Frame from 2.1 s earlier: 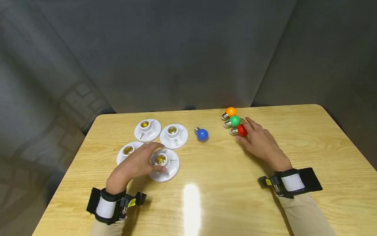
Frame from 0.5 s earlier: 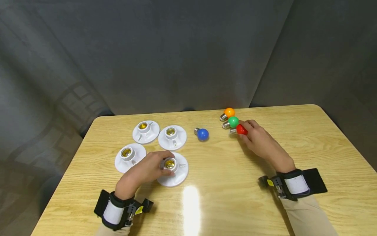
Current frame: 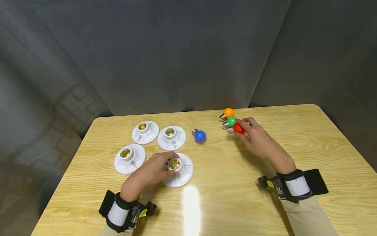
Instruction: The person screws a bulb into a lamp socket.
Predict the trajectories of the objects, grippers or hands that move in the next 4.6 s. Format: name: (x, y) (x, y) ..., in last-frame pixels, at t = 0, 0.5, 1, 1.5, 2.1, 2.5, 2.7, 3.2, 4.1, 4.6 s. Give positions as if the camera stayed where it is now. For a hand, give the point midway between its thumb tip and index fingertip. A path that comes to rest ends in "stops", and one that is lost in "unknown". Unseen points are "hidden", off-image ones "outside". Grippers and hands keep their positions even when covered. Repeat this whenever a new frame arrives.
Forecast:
white lamp socket: (177, 169) (183, 169) (186, 168) (191, 168) (199, 169) (201, 169) (203, 169) (206, 168) stops
red light bulb: (237, 128) (236, 130) (234, 132) (231, 132) (225, 135) (223, 137) (222, 138) (218, 140) (209, 156) (208, 158)
left hand: (180, 170) (186, 169) (189, 168) (195, 167) (202, 168) (205, 168) (206, 168) (210, 167) (213, 163) (213, 164)
right hand: (239, 128) (238, 129) (234, 132) (230, 133) (226, 138) (223, 140) (221, 141) (217, 144) (207, 161) (206, 163)

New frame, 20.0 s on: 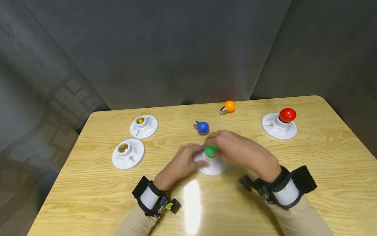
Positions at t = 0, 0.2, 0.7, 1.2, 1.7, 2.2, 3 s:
white lamp socket: (211, 160) (211, 160) (211, 160) (211, 159) (211, 159) (211, 160) (238, 138)
green light bulb: (211, 151) (210, 149) (210, 148) (210, 147) (210, 148) (210, 149) (241, 128)
left hand: (211, 158) (211, 158) (211, 158) (212, 158) (212, 158) (212, 157) (191, 141)
right hand: (211, 154) (212, 154) (210, 151) (213, 151) (213, 154) (210, 155) (241, 130)

